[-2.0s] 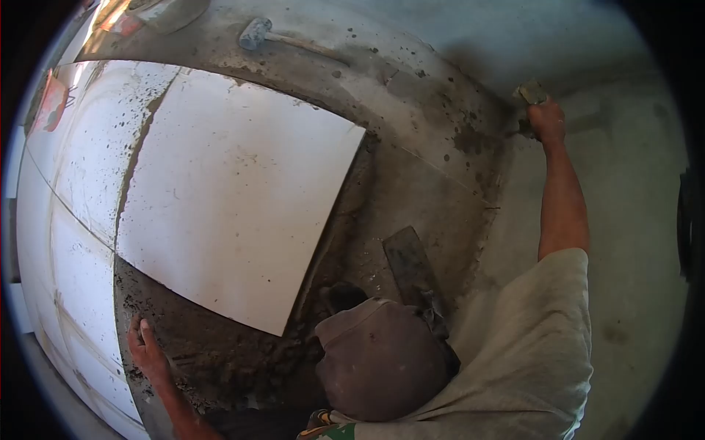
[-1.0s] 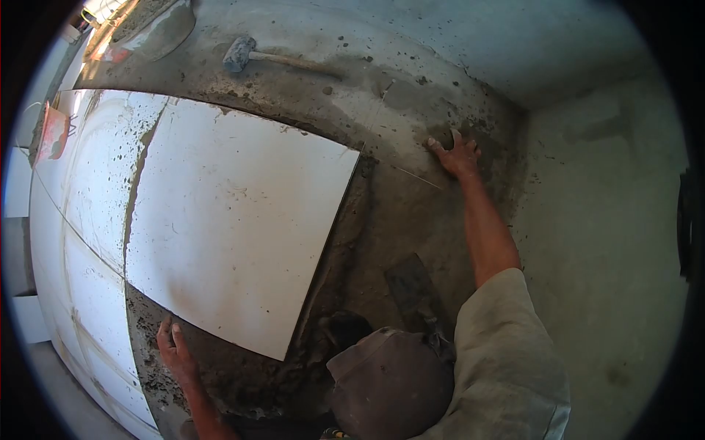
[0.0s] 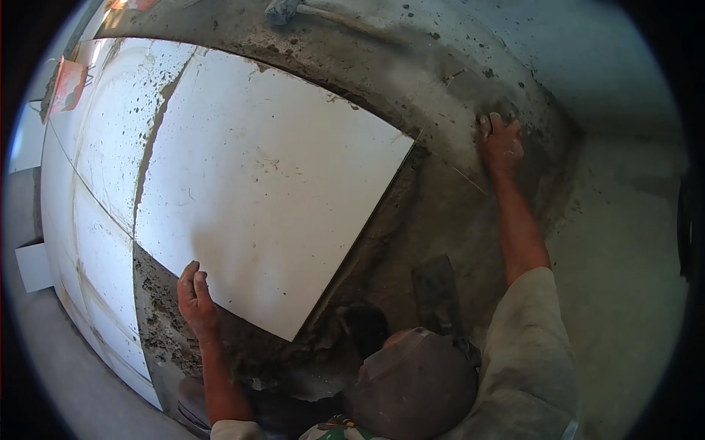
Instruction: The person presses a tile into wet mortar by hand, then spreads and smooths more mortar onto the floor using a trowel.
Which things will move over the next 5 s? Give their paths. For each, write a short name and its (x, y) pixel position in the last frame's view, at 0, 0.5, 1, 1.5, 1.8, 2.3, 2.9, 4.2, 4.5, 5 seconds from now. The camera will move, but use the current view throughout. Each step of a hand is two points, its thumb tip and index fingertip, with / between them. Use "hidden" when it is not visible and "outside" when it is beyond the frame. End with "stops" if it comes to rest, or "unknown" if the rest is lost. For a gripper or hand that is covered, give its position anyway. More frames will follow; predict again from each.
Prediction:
muddy yellow sponge: (497, 114) (495, 101) (489, 93) (355, 99) (199, 50) (166, 75) (141, 144) (124, 240) (124, 252) (122, 331)
left hand: (197, 275)/(195, 265) (189, 206)/(191, 195) (207, 224)/(205, 211) (216, 250)/(187, 229) (226, 244)/(192, 217) (222, 242)/(189, 217) (219, 244)/(187, 221) (212, 241)/(186, 225) (205, 243)/(183, 225) (220, 246)/(188, 223)
right hand: (483, 119)/(493, 116) (491, 107)/(500, 107) (496, 104)/(505, 104) (347, 101)/(368, 73) (198, 60)/(211, 36) (168, 79)/(171, 61) (142, 148)/(142, 127) (129, 244)/(122, 228) (130, 255)/(123, 241) (132, 328)/(119, 319)

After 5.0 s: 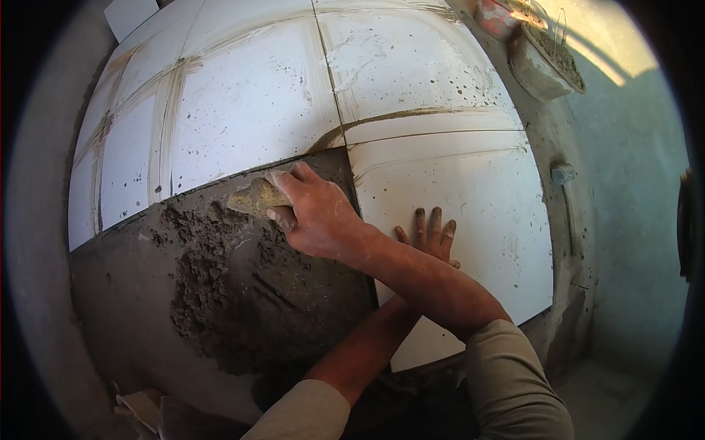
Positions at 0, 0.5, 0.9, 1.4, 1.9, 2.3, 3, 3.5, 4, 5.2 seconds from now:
muddy yellow sponge: (257, 198) (417, 133) (503, 123) (352, 101) (297, 174) (442, 127) (518, 132) (541, 226) (566, 300) (441, 319)
left hand: (457, 266)/(452, 224) (456, 266)/(453, 223) (456, 265)/(452, 222) (449, 258)/(444, 224) (459, 254)/(451, 220) (456, 266)/(452, 222) (457, 268)/(453, 224) (456, 268)/(453, 223) (451, 261)/(450, 219) (355, 324)/(349, 276)
right hand: (281, 217)/(279, 186) (427, 129)/(430, 122) (504, 119)/(515, 119) (360, 106)/(369, 89) (306, 180)/(301, 161) (440, 127)/(443, 119) (523, 140)/(530, 130) (558, 237)/(549, 218) (574, 309)/(574, 293) (453, 332)/(449, 312)

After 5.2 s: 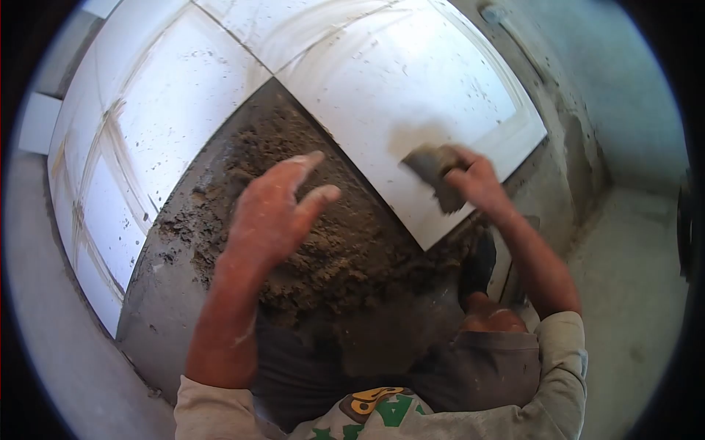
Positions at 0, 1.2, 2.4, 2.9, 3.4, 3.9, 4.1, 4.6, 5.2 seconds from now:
muddy yellow sponge: (434, 170) (447, 198) (556, 226) (554, 228) (554, 228) (554, 228) (554, 228) hidden hidden
left hand: (336, 191)/(313, 157) (347, 201)/(326, 163) (456, 145)/(442, 86) unknown
right hand: (451, 175)/(437, 159) (471, 200)/(456, 180) (562, 236)/(568, 226) (564, 231)/(576, 225) (549, 257)/(561, 246) (542, 254)/(551, 247) (548, 233)/(556, 222) (554, 144)/(548, 140) (461, 22)/(455, 33)

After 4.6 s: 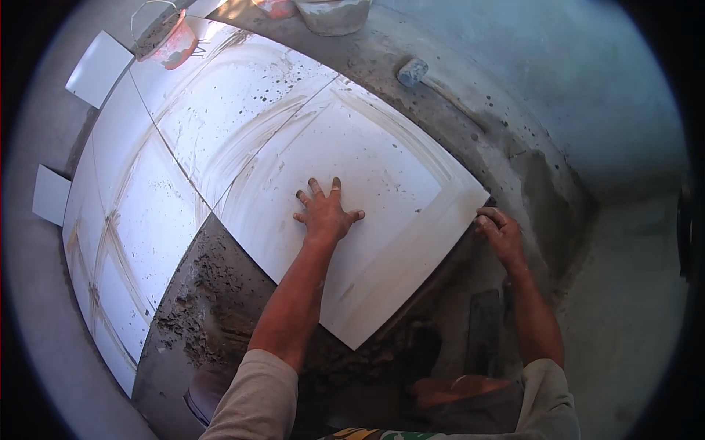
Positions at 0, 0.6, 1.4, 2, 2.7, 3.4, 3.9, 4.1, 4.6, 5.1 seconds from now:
left hand: (363, 224)/(331, 178) (356, 198)/(310, 154) unknown
right hand: (482, 219)/(479, 213) (335, 126)/(337, 138) (329, 132)/(329, 147) (324, 127)/(325, 148) (312, 137)/(318, 150) (264, 166)/(253, 144) (274, 183)/(265, 156) (279, 197)/(268, 174) (286, 196)/(275, 170) (298, 194)/(289, 168)

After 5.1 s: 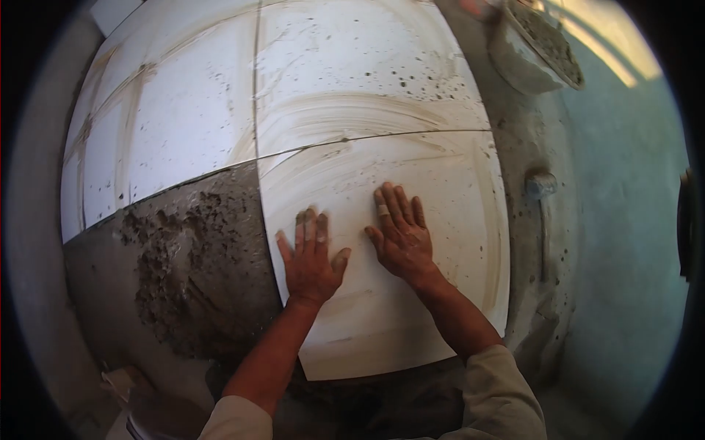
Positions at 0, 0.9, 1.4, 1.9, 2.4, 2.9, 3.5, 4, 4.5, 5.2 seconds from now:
left hand: (347, 251)/(321, 216) (345, 251)/(317, 217) (346, 251)/(319, 217) (345, 252)/(319, 217) (348, 253)/(323, 219) (347, 251)/(324, 218) (343, 247)/(323, 215) (347, 250)/(328, 217) (308, 309)/(307, 282) (299, 330)/(298, 304)
right hand: (370, 229)/(380, 192) (360, 211)/(371, 175) (360, 214)/(369, 181) (355, 227)/(367, 184) (371, 241)/(384, 202) (401, 298)/(419, 267) (402, 305)/(419, 274) (401, 301)/(417, 272) (397, 296)/(412, 270) (401, 303)/(417, 276)

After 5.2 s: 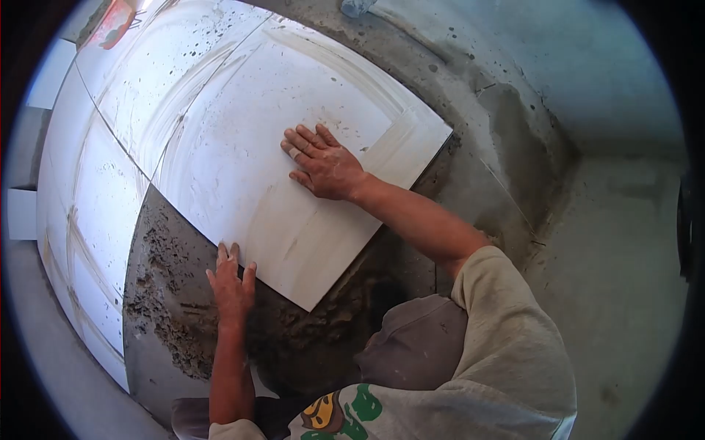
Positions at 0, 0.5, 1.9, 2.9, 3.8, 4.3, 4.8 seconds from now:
left hand: (250, 267)/(233, 246) (253, 266)/(233, 246) (259, 262)/(234, 243) (265, 260)/(235, 243) unknown

